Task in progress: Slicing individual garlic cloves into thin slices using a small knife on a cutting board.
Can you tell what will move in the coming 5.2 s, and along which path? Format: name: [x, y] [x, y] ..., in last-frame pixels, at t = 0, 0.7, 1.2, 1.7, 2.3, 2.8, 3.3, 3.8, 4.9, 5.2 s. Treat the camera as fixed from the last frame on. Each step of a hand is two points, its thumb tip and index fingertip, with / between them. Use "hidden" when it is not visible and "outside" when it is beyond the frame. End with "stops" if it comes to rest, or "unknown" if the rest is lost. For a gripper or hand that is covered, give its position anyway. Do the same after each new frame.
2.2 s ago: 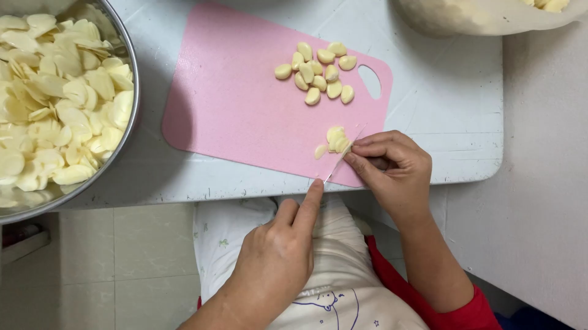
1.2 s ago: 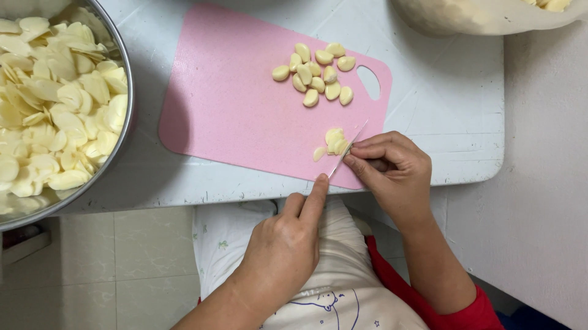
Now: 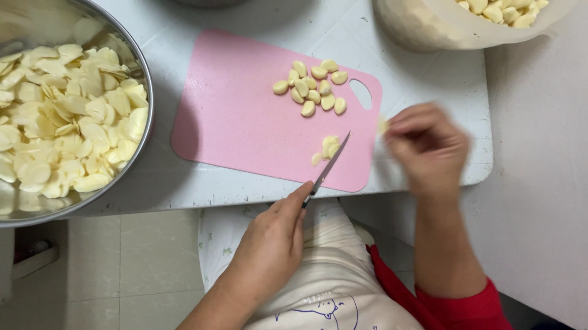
small knife with dark green handle: [326, 171] [320, 186] [315, 168] [328, 171] [328, 172] [339, 131] [329, 107] [301, 92] [318, 31] [345, 161]
peeled garlic clove: [324, 87] [321, 90] [362, 116] [350, 155] [344, 161] [336, 162] [332, 159] [344, 148] [366, 148] [354, 157]
left hand: [298, 218]/[309, 183] [291, 222]/[308, 198] [287, 218]/[299, 187] [304, 221]/[311, 185] [305, 222]/[312, 186] [323, 174]/[320, 153] [314, 154]/[309, 130] [303, 149]/[291, 125] [297, 64]/[317, 25] [316, 217]/[326, 174]
right hand: [386, 131]/[395, 133] [325, 95]/[319, 88] [373, 115]/[364, 106] [352, 164]/[353, 154] [344, 169]/[347, 154] [338, 168]/[340, 156] [330, 165]/[339, 146] [345, 159]/[347, 137] [370, 159]/[368, 138] [352, 165]/[360, 150]

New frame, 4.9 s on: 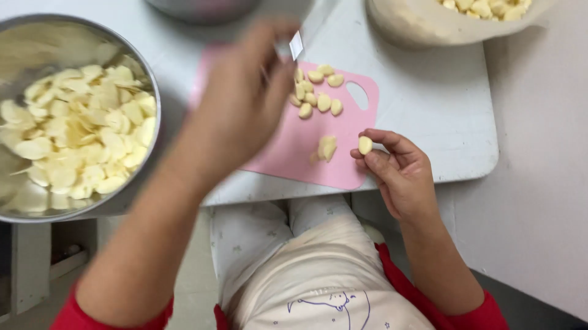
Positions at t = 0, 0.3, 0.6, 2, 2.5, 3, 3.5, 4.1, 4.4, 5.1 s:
small knife with dark green handle: [303, 37] [342, 158] [337, 169] [343, 166] [341, 168] [336, 163] [338, 175] stops
peeled garlic clove: [365, 145] [352, 154] stops
left hand: [286, 68]/[302, 31] [315, 213]/[324, 172] [310, 227]/[321, 184] [307, 232]/[329, 182] [306, 237]/[327, 186] [301, 228]/[322, 178] [297, 247]/[321, 195] [299, 246]/[322, 192] [303, 238]/[325, 186] [299, 244]/[321, 193]
right hand: [368, 156]/[367, 136] [351, 162]/[357, 148] [346, 164]/[353, 153] [348, 162]/[356, 155] stops

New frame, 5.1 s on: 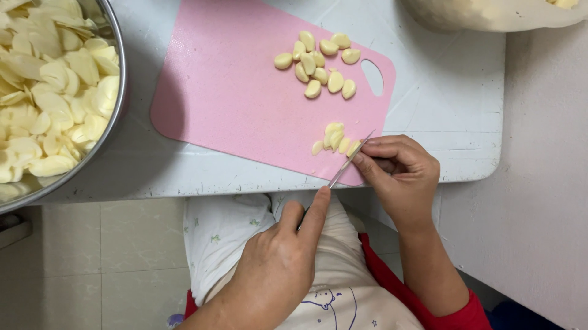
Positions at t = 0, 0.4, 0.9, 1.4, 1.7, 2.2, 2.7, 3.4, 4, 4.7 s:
left hand: [292, 245]/[322, 191] [296, 240]/[324, 186] [299, 238]/[325, 184] [305, 225]/[323, 175] [293, 230]/[320, 178] [298, 244]/[320, 190] [296, 238]/[322, 185] [301, 228]/[327, 175] [300, 237]/[324, 184] [294, 242]/[320, 190]

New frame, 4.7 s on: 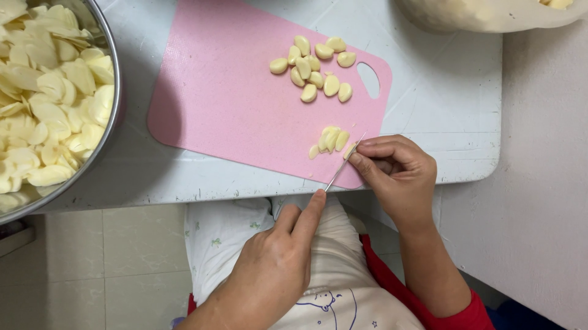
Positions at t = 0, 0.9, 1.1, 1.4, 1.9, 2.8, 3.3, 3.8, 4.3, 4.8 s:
small knife with dark green handle: [337, 172] [338, 165] [338, 162] [336, 165] [339, 169] [341, 168] [342, 161] [335, 156] [338, 167] [341, 167]
left hand: [293, 245]/[318, 193] [297, 238]/[322, 184] [302, 226]/[320, 178] [296, 236]/[320, 183] [297, 243]/[320, 189] [294, 239]/[322, 187] [302, 231]/[324, 179] [302, 224]/[317, 174] [296, 239]/[320, 184] [300, 241]/[322, 187]

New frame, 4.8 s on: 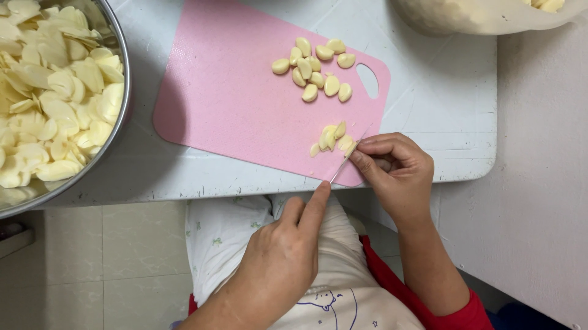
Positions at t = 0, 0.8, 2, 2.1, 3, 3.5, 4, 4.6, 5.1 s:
small knife with dark green handle: [341, 165] [341, 166] [337, 160] [337, 157] [342, 168] [346, 160] [345, 158] [341, 161] [326, 161]
left hand: [300, 238]/[323, 184] [299, 234]/[324, 183] [305, 226]/[319, 175] [302, 229]/[320, 175] [301, 238]/[323, 186] [306, 228]/[330, 177] [309, 226]/[329, 173] [305, 220]/[322, 173] [298, 215]/[308, 178]
right hand: [352, 155]/[360, 149] [352, 154]/[360, 150] [352, 155]/[358, 150] [353, 155]/[360, 149] [354, 154]/[360, 151] [354, 154]/[361, 150] [353, 153]/[360, 150] [351, 157]/[355, 153] [369, 148]/[375, 139]

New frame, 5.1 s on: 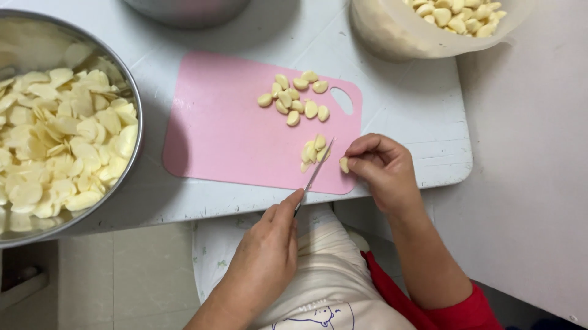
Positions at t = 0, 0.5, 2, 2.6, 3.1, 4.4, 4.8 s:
small knife with dark green handle: [313, 176] [317, 176] [320, 175] [322, 180] stops
peeled garlic clove: [320, 86] [320, 86] [338, 164] stops
left hand: [292, 227]/[299, 193] [290, 232]/[301, 194] [299, 230]/[307, 193] [297, 245]/[307, 198] [297, 244]/[307, 199] [292, 249]/[307, 202] [294, 245]/[310, 198]

